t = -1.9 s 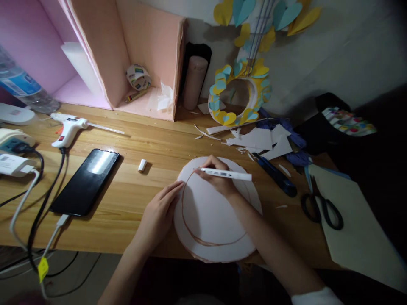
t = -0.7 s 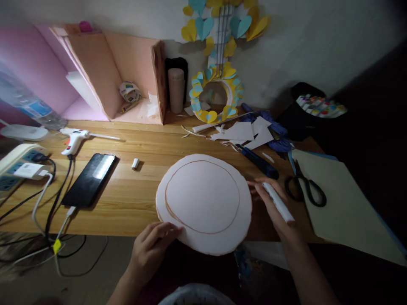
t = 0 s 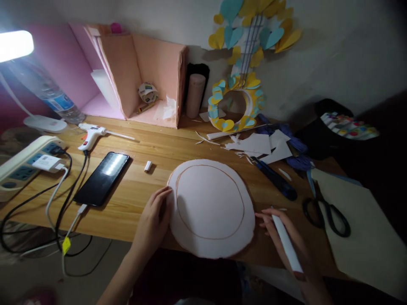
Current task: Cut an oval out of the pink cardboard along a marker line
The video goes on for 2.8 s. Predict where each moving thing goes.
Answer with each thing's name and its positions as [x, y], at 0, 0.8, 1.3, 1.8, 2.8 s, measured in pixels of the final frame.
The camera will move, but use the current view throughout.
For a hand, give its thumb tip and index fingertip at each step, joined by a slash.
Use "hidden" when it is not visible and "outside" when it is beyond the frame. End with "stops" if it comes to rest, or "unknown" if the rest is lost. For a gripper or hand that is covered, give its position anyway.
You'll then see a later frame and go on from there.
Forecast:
white marker pen: [287, 244] [214, 174] [207, 186] [206, 187] [206, 196]
right hand: [263, 219]/[262, 212] [196, 171]/[197, 171] [190, 180]/[192, 178] [190, 182]/[191, 180] [189, 196]/[188, 193]

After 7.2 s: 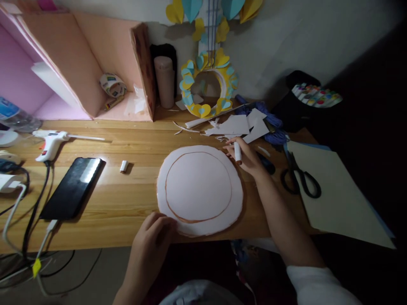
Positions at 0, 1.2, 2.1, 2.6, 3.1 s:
white marker pen: [238, 152] [238, 158] [244, 159] [221, 164] hidden
small white marker cap: [124, 166] [124, 166] [124, 166] [124, 166] [137, 163]
left hand: [174, 225]/[176, 225] [176, 236]/[192, 228] [166, 229]/[178, 223] [175, 251]/[185, 234] [141, 162]/[139, 170]
right hand: [227, 149]/[227, 146] [227, 148]/[227, 145] [228, 146]/[228, 142] [223, 148]/[222, 142] [212, 157]/[216, 159]

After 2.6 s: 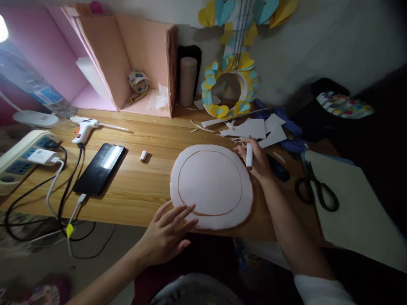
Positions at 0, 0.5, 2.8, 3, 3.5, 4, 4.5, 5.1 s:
pale pink cardboard oval: [211, 186] [210, 190] [209, 181] [209, 186] [204, 187] [190, 192] stops
white marker pen: [249, 156] [249, 158] [238, 210] [278, 151] [300, 164] [295, 162] stops
small white marker cap: [144, 156] [156, 154] [203, 225] [239, 141] hidden hidden hidden hidden
blue and black utility knife: [279, 169] [279, 169] [279, 169] [279, 169] [279, 169] [273, 156] [266, 148] [254, 149]
left hand: [186, 237]/[197, 223] [161, 153]/[158, 160] [197, 232]/[197, 215] [195, 225]/[192, 207] [258, 224]/[255, 199] [216, 238]/[234, 219] [207, 209]/[214, 197] [199, 191]/[209, 187]
right hand: [239, 148]/[239, 143] [229, 155]/[232, 158] [217, 220]/[214, 216] [251, 157]/[245, 150] [304, 158]/[285, 153] [265, 163]/[266, 160] [262, 164]/[261, 154] [256, 165]/[254, 156]

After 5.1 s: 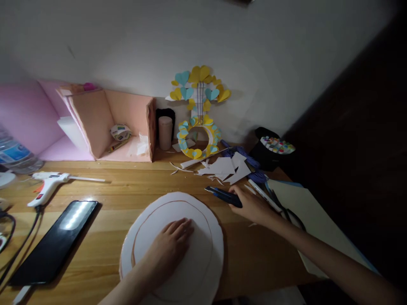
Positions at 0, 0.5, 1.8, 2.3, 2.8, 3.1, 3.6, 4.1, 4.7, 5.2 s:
pale pink cardboard oval: [173, 250] [177, 259] [207, 235] [206, 235] stops
blue and black utility knife: [225, 196] [240, 235] [216, 287] [212, 292] [207, 285] [206, 282] [204, 278] [203, 275] stops
left hand: [185, 244]/[195, 236] [132, 251]/[130, 235] [193, 274]/[178, 235] [191, 273]/[179, 236] [192, 274]/[179, 236] [193, 274]/[179, 234] [194, 275]/[179, 235] [193, 274]/[179, 235] [197, 277]/[179, 235] [198, 276]/[180, 234]
right hand: [233, 204]/[230, 195] [234, 222]/[234, 220] [243, 292]/[218, 261] [247, 301]/[220, 270] [246, 292]/[219, 272] [249, 291]/[220, 273] [248, 289]/[220, 273] [248, 289]/[219, 271] [249, 289]/[220, 272] [251, 284]/[216, 271]

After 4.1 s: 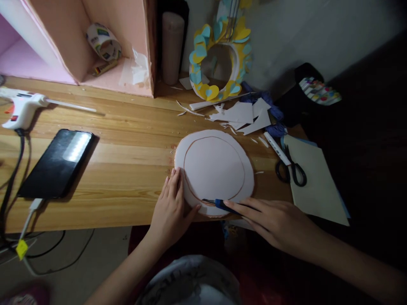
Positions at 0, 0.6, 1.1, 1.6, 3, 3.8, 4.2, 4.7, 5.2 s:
pale pink cardboard oval: [214, 173] [214, 172] [214, 172] [215, 171] [204, 175] [192, 173] stops
blue and black utility knife: [229, 207] [228, 207] [228, 206] [233, 205] [254, 193] [187, 191] [188, 196] [185, 197] [183, 190]
left hand: [197, 202]/[186, 172] [201, 204]/[186, 172] [202, 204]/[186, 172] [200, 204]/[187, 173] [166, 177]/[164, 152] [166, 217]/[175, 204] [163, 216]/[174, 200] [162, 215]/[173, 200] [163, 215]/[171, 202]
right hand: [249, 215]/[225, 202] [251, 216]/[226, 203] [255, 212]/[221, 202] [256, 210]/[226, 202] [249, 192]/[247, 177] [194, 197]/[174, 179] [197, 201]/[175, 185] stops

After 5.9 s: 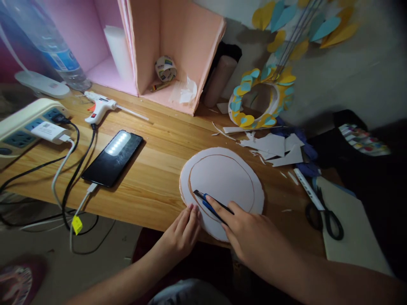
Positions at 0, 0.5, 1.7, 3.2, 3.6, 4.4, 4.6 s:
blue and black utility knife: [214, 208] [210, 203] [224, 223] [231, 212] [218, 213] [218, 218] [219, 219]
left hand: [195, 229]/[200, 215] [197, 231]/[201, 215] [204, 227]/[202, 212] [205, 231]/[204, 214] [205, 230]/[203, 214] [204, 227]/[203, 213] [203, 226]/[203, 213]
right hand: [231, 225]/[206, 198] [231, 227]/[203, 198] [244, 242]/[217, 217] [247, 229]/[225, 203] [234, 229]/[210, 204] [242, 245]/[211, 213] [243, 246]/[213, 215]

